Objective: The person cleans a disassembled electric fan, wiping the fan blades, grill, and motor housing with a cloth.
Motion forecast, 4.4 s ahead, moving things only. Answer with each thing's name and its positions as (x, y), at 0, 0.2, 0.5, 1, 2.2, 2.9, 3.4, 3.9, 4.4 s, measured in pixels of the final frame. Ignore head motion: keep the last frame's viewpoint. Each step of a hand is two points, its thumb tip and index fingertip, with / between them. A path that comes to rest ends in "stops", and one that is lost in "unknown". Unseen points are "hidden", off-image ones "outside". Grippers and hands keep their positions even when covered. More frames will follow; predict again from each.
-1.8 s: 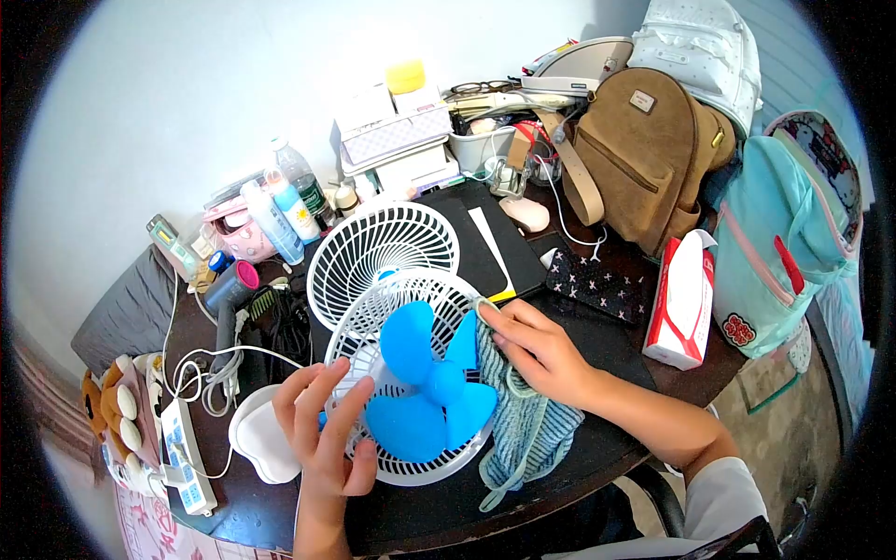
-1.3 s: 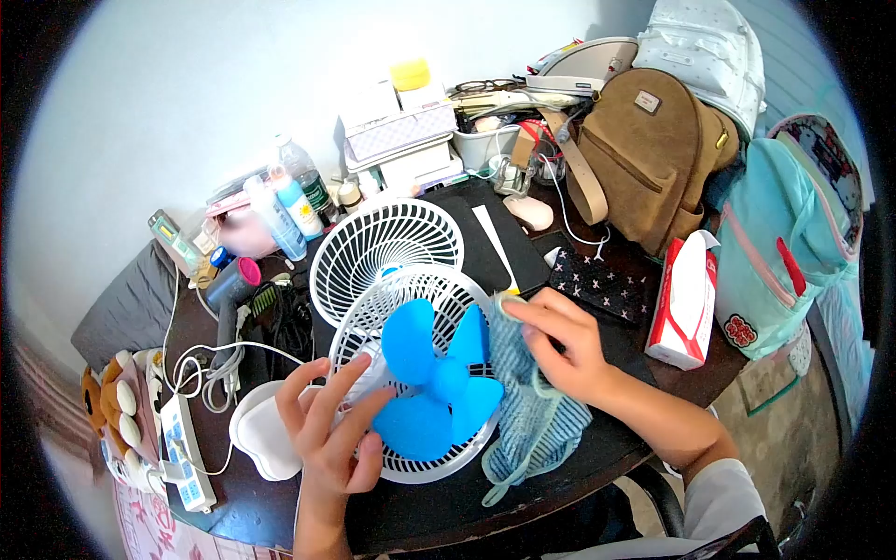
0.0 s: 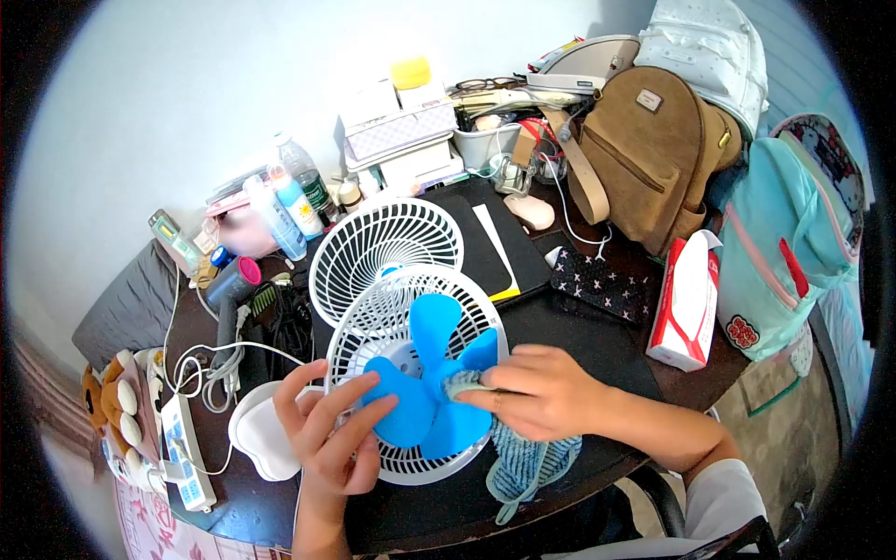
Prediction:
right hand: (497, 407)/(460, 389) (505, 387)/(472, 360) (506, 394)/(477, 380) (501, 362)/(489, 347) (497, 388)/(468, 363) (502, 388)/(483, 374) (502, 386)/(490, 374) (501, 394)/(478, 385) (498, 395)/(488, 388)

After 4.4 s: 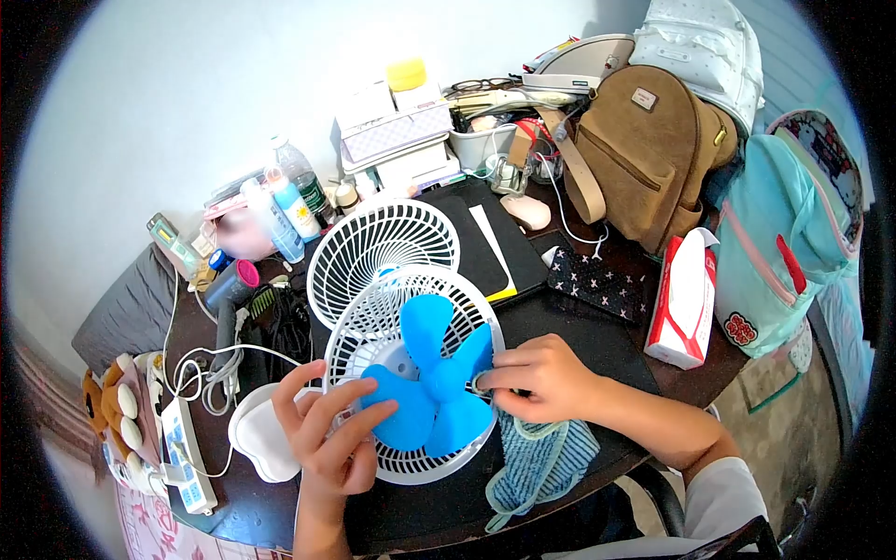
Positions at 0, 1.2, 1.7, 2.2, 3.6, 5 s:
blue striped cleaning cloth: (540, 451) (528, 421) (539, 435) (532, 424) (527, 428) (534, 439)
left hand: (365, 435)/(386, 406) (361, 436)/(387, 403) (361, 437)/(385, 403) (369, 434)/(365, 379) (365, 439)/(388, 401) (362, 436)/(390, 410)
right hand: (496, 395)/(486, 389) (505, 347)/(490, 321) (497, 368)/(500, 362) (495, 340)/(483, 318) (507, 369)/(492, 353) (489, 383)/(499, 377)

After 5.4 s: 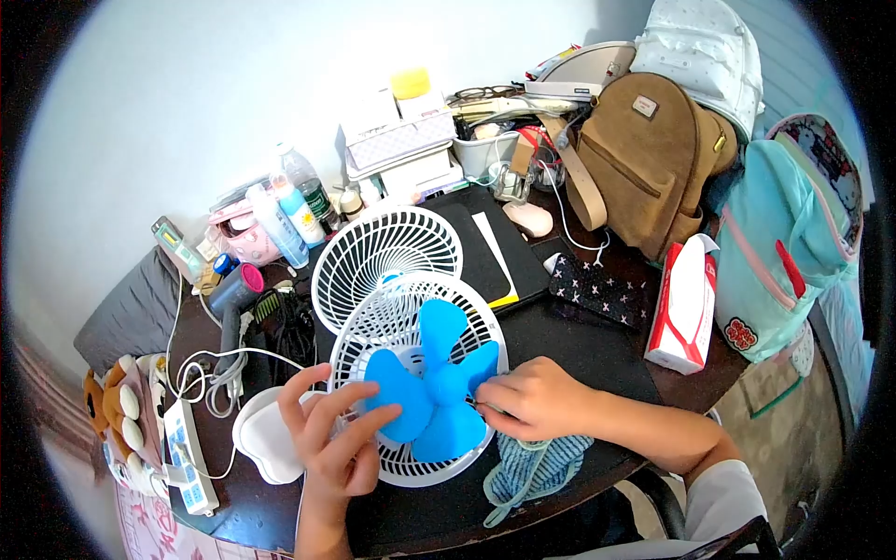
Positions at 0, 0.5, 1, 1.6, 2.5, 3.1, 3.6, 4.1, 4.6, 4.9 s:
blue striped cleaning cloth: (536, 458) (539, 455) (542, 457) (534, 428) (530, 434) (537, 431) (543, 446) (541, 443) (533, 426) (537, 435)
right hand: (485, 411)/(491, 403) (489, 403)/(497, 396) (495, 402)/(505, 395) (502, 347)/(499, 331) (498, 365)/(480, 347) (503, 361)/(501, 349) (500, 376)/(490, 377) (504, 360)/(488, 359) (506, 344)/(486, 335) (504, 361)/(484, 355)

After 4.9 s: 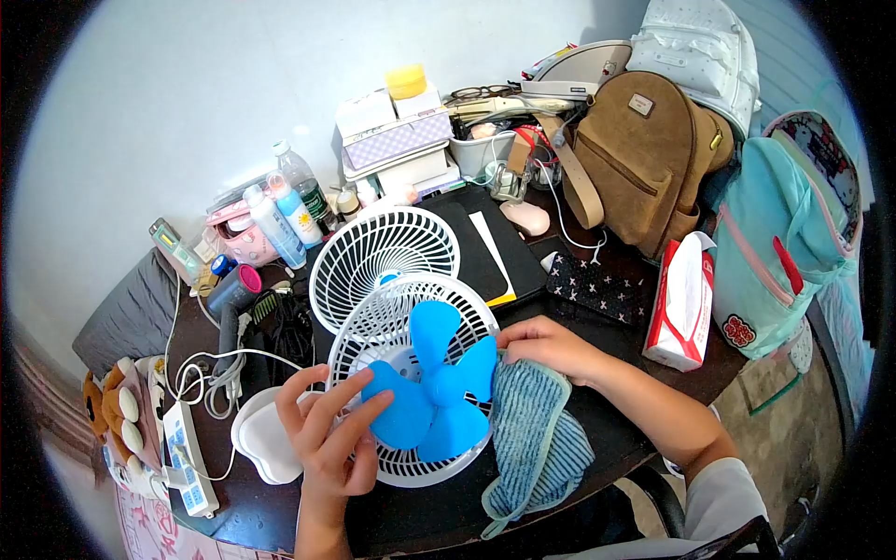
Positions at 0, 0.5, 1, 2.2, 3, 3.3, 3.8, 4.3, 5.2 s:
blue striped cleaning cloth: (536, 434) (536, 433) (525, 415) (530, 438) (537, 439) (530, 429) (532, 456) (525, 477) (522, 474)
left hand: (361, 435)/(384, 397) (363, 438)/(377, 389) (364, 440)/(369, 388) (357, 437)/(379, 399) (358, 440)/(374, 419) (353, 435)/(357, 412) (348, 425)/(337, 373) (353, 426)/(357, 372) (353, 424)/(360, 372)
right hand: (502, 360)/(482, 354) (501, 347)/(484, 342) (499, 329)/(476, 312) (495, 372)/(477, 364) (508, 350)/(498, 352) (524, 359)/(512, 352) (509, 408)/(510, 407) (495, 436)/(476, 429) (494, 438)/(460, 423)

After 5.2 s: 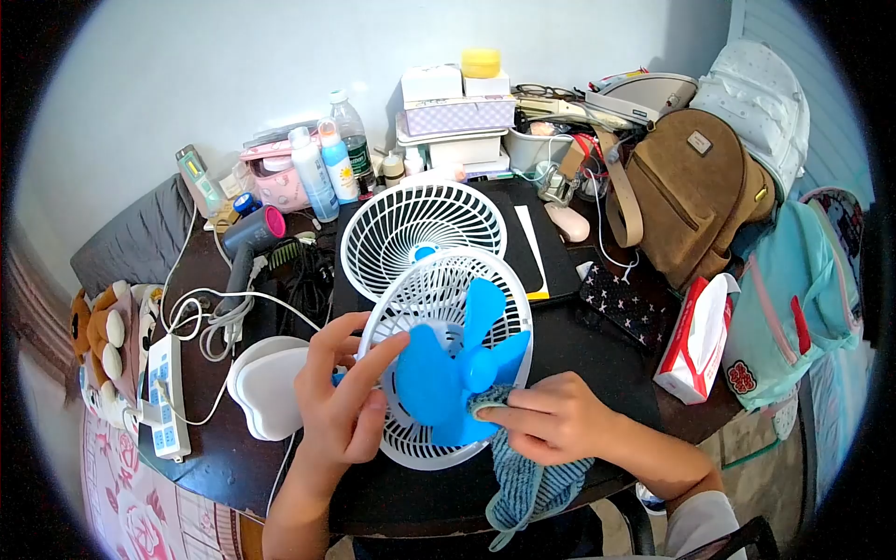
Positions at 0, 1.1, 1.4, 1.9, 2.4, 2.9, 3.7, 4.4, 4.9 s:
blue striped cleaning cloth: (535, 472) (519, 419) (525, 424) (537, 424) (543, 454) (544, 416) (531, 431) (542, 417) (545, 425)
right hand: (513, 432)/(484, 409) (518, 408)/(492, 387) (525, 416)/(503, 406) (525, 381)/(505, 348) (518, 422)/(498, 410) (564, 362)/(544, 343) (527, 412)/(504, 396) (536, 351)/(520, 330) (537, 358)/(524, 350)

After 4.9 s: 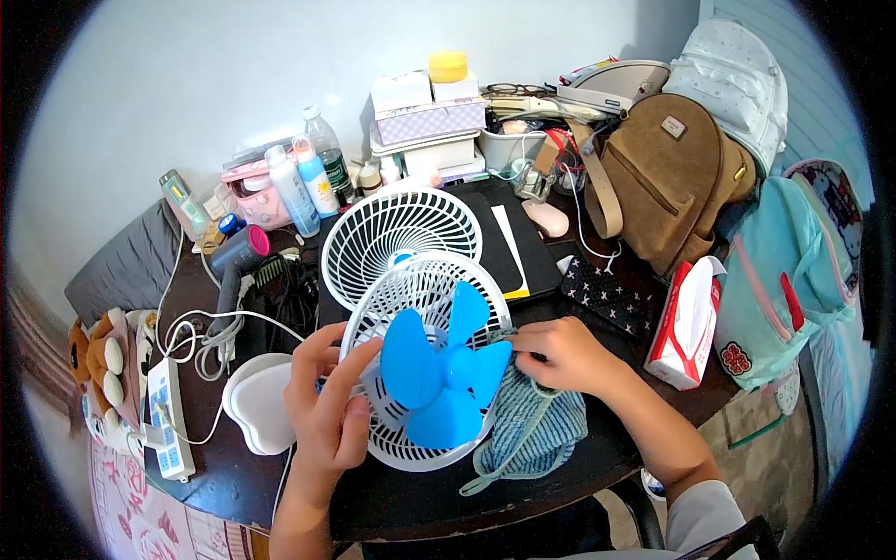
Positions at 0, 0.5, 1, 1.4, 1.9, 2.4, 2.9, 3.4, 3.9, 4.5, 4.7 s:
blue striped cleaning cloth: (533, 421) (542, 436) (548, 448) (552, 481) (553, 470) (554, 472) (549, 429) (554, 446) (550, 429) (549, 430) (542, 410)
right hand: (521, 355)/(507, 349) (523, 375)/(509, 371) (526, 396)/(505, 392) (514, 444)/(483, 445) (520, 416)/(504, 415) (520, 419)/(500, 416) (529, 351)/(521, 347) (527, 369)/(521, 369) (526, 348)/(514, 343) (522, 341)/(513, 333) (529, 318)/(524, 290)

